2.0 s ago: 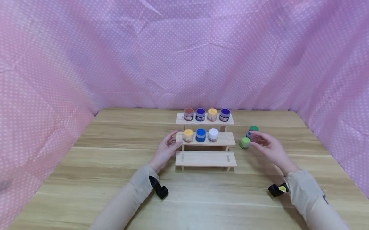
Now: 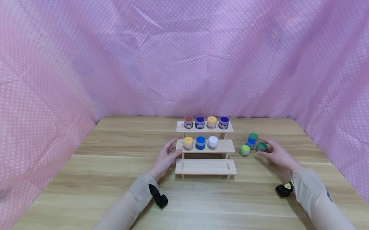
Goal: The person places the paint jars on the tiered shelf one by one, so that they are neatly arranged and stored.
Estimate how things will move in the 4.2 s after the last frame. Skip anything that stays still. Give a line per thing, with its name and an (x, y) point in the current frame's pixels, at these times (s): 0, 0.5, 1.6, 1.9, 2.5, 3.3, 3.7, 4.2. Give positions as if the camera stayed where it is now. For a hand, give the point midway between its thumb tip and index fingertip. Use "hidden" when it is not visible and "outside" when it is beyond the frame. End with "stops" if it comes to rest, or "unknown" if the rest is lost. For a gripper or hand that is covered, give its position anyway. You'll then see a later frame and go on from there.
dark green paint jar: (261, 148) (261, 148) (261, 151) (261, 152) (261, 153) (255, 148) (249, 146) (244, 143)
right hand: (258, 145) (258, 146) (258, 150) (258, 151) (261, 150) (256, 144) (251, 144) (246, 141)

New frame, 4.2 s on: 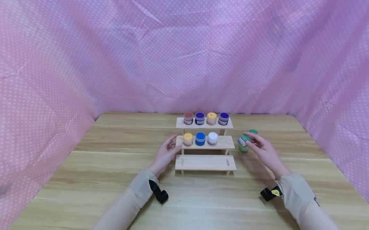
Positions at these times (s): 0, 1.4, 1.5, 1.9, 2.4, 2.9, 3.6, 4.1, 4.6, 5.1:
dark green paint jar: (244, 140) (228, 136) (227, 137) (225, 138) stops
right hand: (246, 137) (227, 134) (226, 135) (224, 137) (223, 138) (222, 139) (223, 139) (223, 139) (229, 136) (236, 134)

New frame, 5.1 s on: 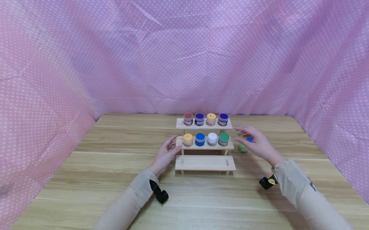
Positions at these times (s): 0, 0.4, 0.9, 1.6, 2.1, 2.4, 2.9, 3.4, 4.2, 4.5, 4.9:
right hand: (235, 134) (242, 133) (245, 136) (247, 141) (247, 143) (246, 144) (243, 145) stops

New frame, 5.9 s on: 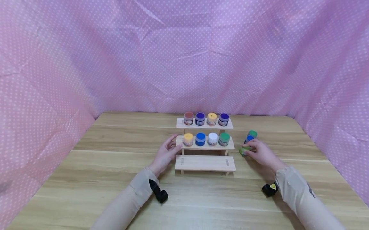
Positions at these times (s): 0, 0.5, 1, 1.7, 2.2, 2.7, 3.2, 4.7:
lime green paint jar: (244, 151) (245, 151) (245, 151) (244, 150) (243, 148) (243, 144) (243, 137) (220, 144)
right hand: (243, 150) (243, 152) (244, 152) (243, 148) (241, 146) (241, 143) (243, 135) (219, 143)

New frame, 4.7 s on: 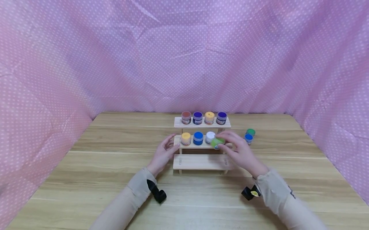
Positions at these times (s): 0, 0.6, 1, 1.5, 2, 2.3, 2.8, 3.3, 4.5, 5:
lime green paint jar: (217, 143) (206, 149) (199, 152) (190, 156) (186, 159) stops
right hand: (216, 142) (204, 148) (195, 153) (186, 158) (182, 160) (182, 161) (180, 161) (180, 161) (193, 159) (197, 158)

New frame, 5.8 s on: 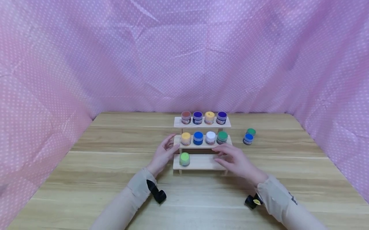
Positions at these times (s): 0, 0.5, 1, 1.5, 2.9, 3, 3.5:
right hand: (213, 157) (226, 154) (232, 152) (243, 138) (247, 134) (247, 134) (247, 137)

